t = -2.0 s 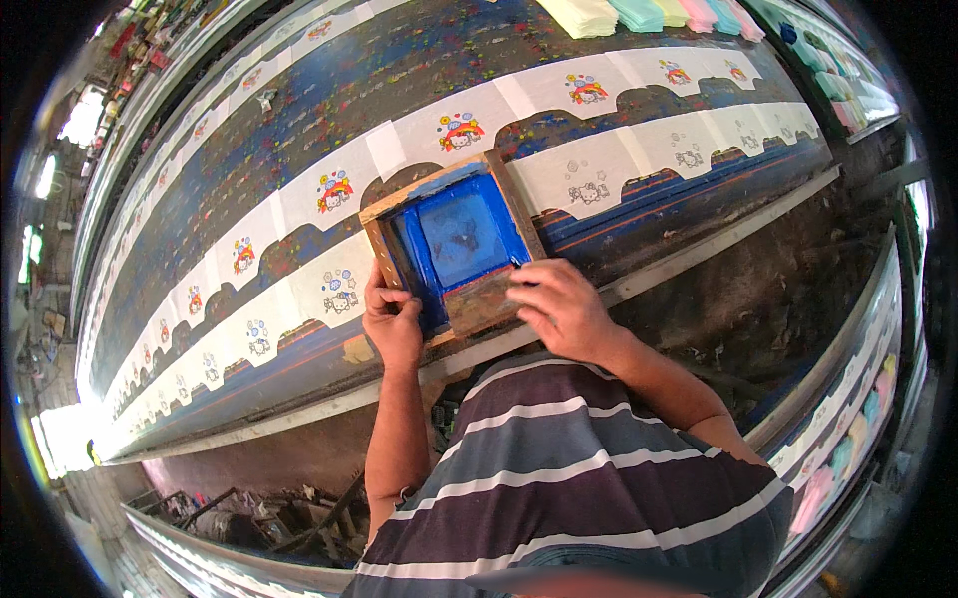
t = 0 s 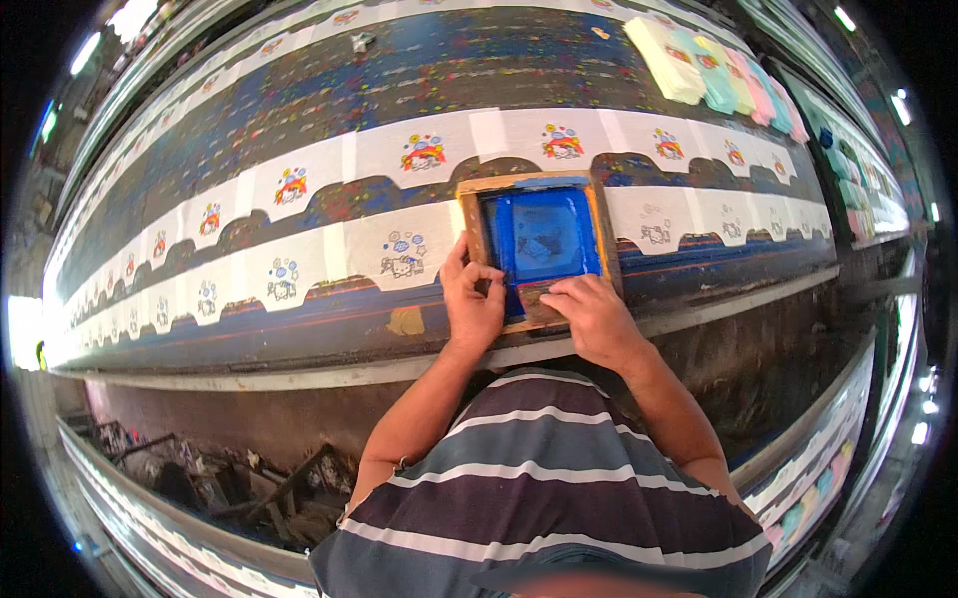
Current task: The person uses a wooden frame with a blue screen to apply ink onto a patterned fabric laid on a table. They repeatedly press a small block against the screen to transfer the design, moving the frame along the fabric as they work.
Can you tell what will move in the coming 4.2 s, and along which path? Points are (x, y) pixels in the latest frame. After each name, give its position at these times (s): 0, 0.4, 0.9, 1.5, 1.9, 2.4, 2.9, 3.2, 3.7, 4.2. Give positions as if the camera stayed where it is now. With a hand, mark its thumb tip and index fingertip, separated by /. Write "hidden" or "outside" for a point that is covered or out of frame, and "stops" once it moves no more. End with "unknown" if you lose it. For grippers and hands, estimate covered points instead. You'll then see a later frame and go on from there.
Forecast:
wooden frame with blue screen: (539, 248) (549, 236) (640, 230) (631, 232) (631, 234) (631, 230) (626, 231) (637, 236) (639, 232) (651, 227)
small wooden squeegee block: (551, 300) (564, 299) (651, 283) (662, 281) (656, 278) (664, 283) (652, 238) (648, 194) (654, 266) (661, 282)
left hand: (494, 279)/(496, 277) (491, 278)/(498, 272) (587, 262)/(593, 256) (589, 263)/(592, 260) (589, 262)/(593, 261) (588, 263)/(591, 262) (584, 251)/(588, 252) (592, 251)/(596, 255) (599, 258)/(606, 258) (600, 266)/(609, 257)
right hand: (571, 315)/(549, 296) (607, 302)/(613, 279) (687, 295)/(690, 275) (673, 308)/(673, 287) (667, 289)/(657, 272) (674, 300)/(662, 282) (662, 251)/(649, 234) (664, 203)/(646, 188) (670, 279)/(655, 264) (691, 290)/(696, 265)

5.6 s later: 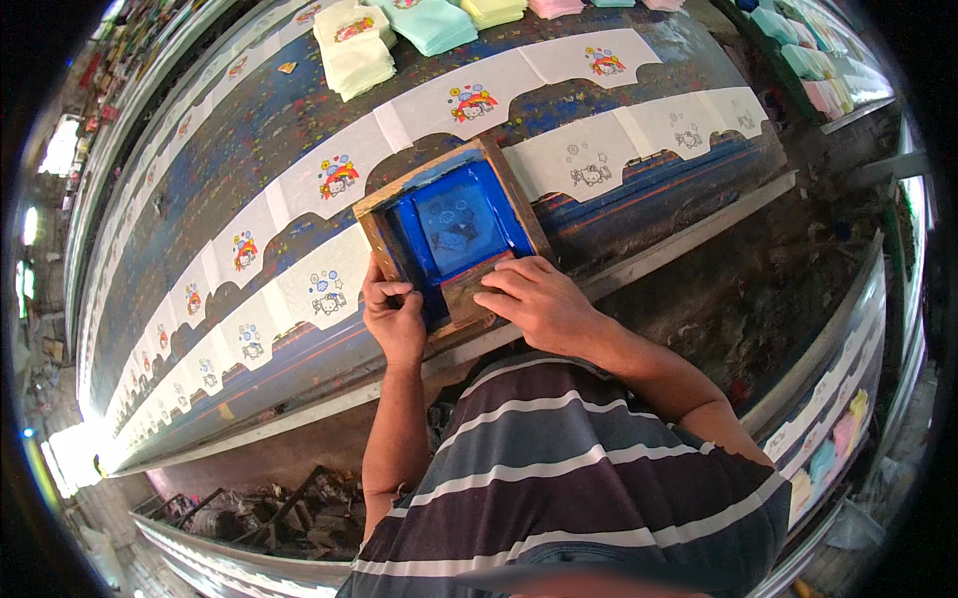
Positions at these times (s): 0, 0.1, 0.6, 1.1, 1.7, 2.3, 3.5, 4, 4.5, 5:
wooden frame with blue screen: (452, 235) (455, 235) (458, 236) (463, 237) (463, 234) (503, 213) (567, 179) (568, 179) (577, 181) (583, 183)
small wooden squeegee block: (477, 287) (477, 288) (482, 291) (448, 192) (486, 285) (539, 267) (614, 224) (617, 228) (575, 148) (601, 192)
left hand: (413, 293)/(406, 288) (414, 293)/(408, 288) (426, 289)/(420, 289) (437, 281)/(433, 284) (434, 281)/(431, 278) (460, 265)/(461, 264) (530, 236)/(528, 228) (532, 236)/(531, 232) (543, 230)/(543, 228) (551, 227)/(553, 224)
right hand: (504, 313)/(483, 296) (498, 309)/(477, 293) (502, 301)/(481, 284) (477, 191)/(450, 185) (510, 299)/(484, 283) (587, 258)/(587, 232) (634, 248)/(618, 232) (630, 242)/(610, 224) (598, 151)/(574, 142) (624, 195)/(600, 187)

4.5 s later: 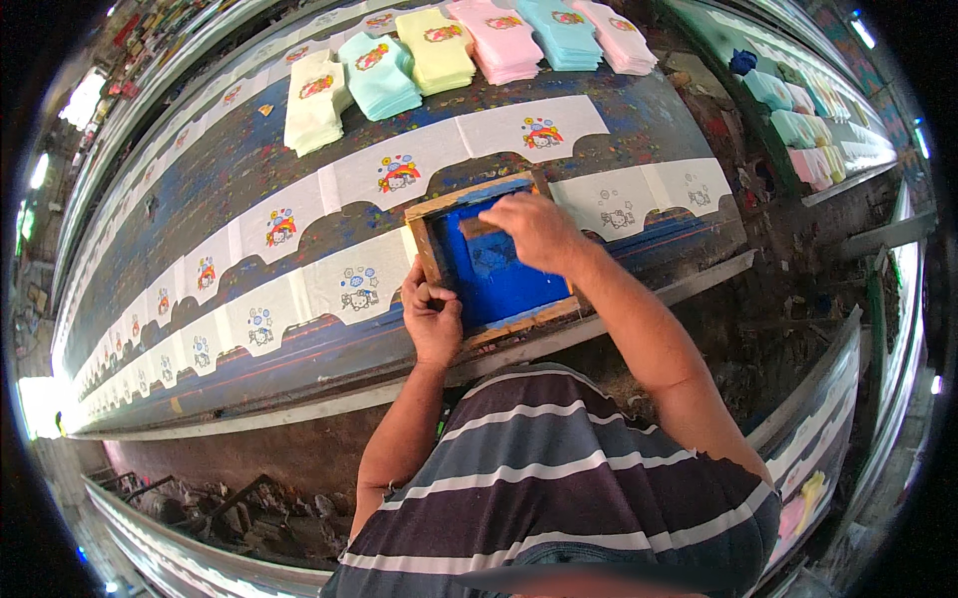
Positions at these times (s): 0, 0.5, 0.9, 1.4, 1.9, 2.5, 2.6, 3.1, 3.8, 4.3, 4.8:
wooden frame with blue screen: (493, 256) (498, 258) (495, 255) (538, 239) (606, 223) (596, 227) (597, 227) (600, 227) (602, 229) (603, 227) (613, 220)
small wooden squeegee block: (489, 224) (505, 271) (513, 308) (568, 292) (633, 268) (641, 262) (640, 262) (640, 267) (608, 185) (628, 257) (640, 265)
left hand: (454, 300)/(450, 299) (462, 297)/(461, 296) (456, 297)/(456, 291) (492, 286)/(495, 281) (556, 265)/(559, 260) (559, 267)/(559, 263) (561, 267)/(561, 263) (565, 267)/(567, 266) (568, 269)/(572, 264) (571, 265)/(576, 258) (566, 262)/(572, 254)
right hand: (512, 229)/(489, 218) (531, 276)/(506, 266) (533, 328)/(518, 307) (608, 290)/(610, 267) (669, 277)/(670, 255) (650, 299)/(645, 275) (648, 294)/(639, 272) (648, 282)/(632, 267) (620, 189)/(598, 181) (639, 266)/(620, 254) (664, 267)/(666, 242)

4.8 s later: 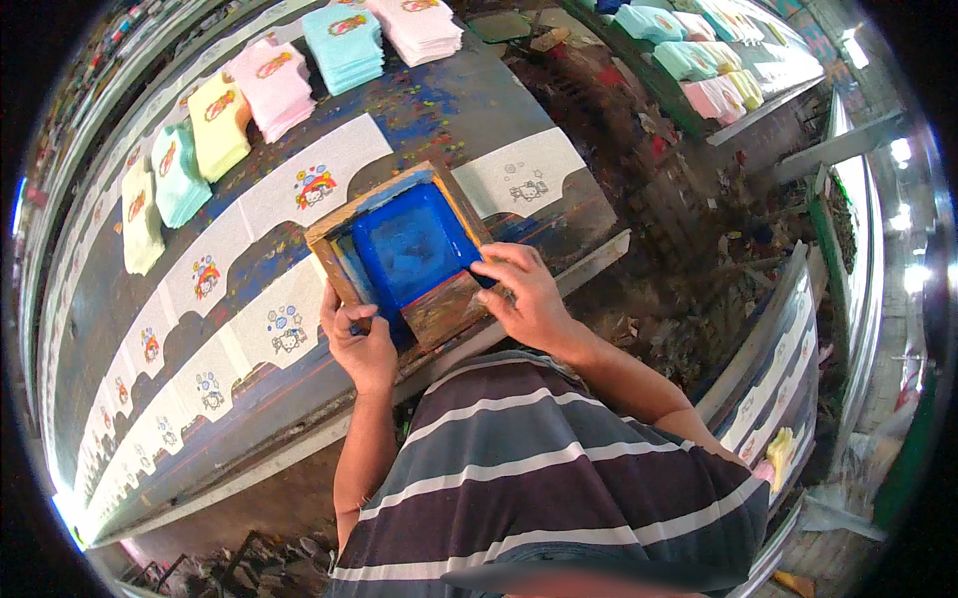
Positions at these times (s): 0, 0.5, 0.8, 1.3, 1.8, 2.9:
wooden frame with blue screen: (407, 260) (502, 204) (518, 199) stops
small wooden squeegee block: (445, 308) (543, 249) (557, 239) (561, 239) (554, 238) (515, 180)
left hand: (375, 316)/(372, 312) (461, 257)/(463, 252) (473, 254)/(470, 246) (478, 256)/(475, 251) (479, 254)/(479, 252) (487, 253)/(494, 245)
right hand: (480, 300)/(475, 270) (580, 243)/(576, 216) (597, 239)/(592, 213) (597, 249)/(594, 225) (567, 252)/(548, 237) (539, 185)/(515, 178)

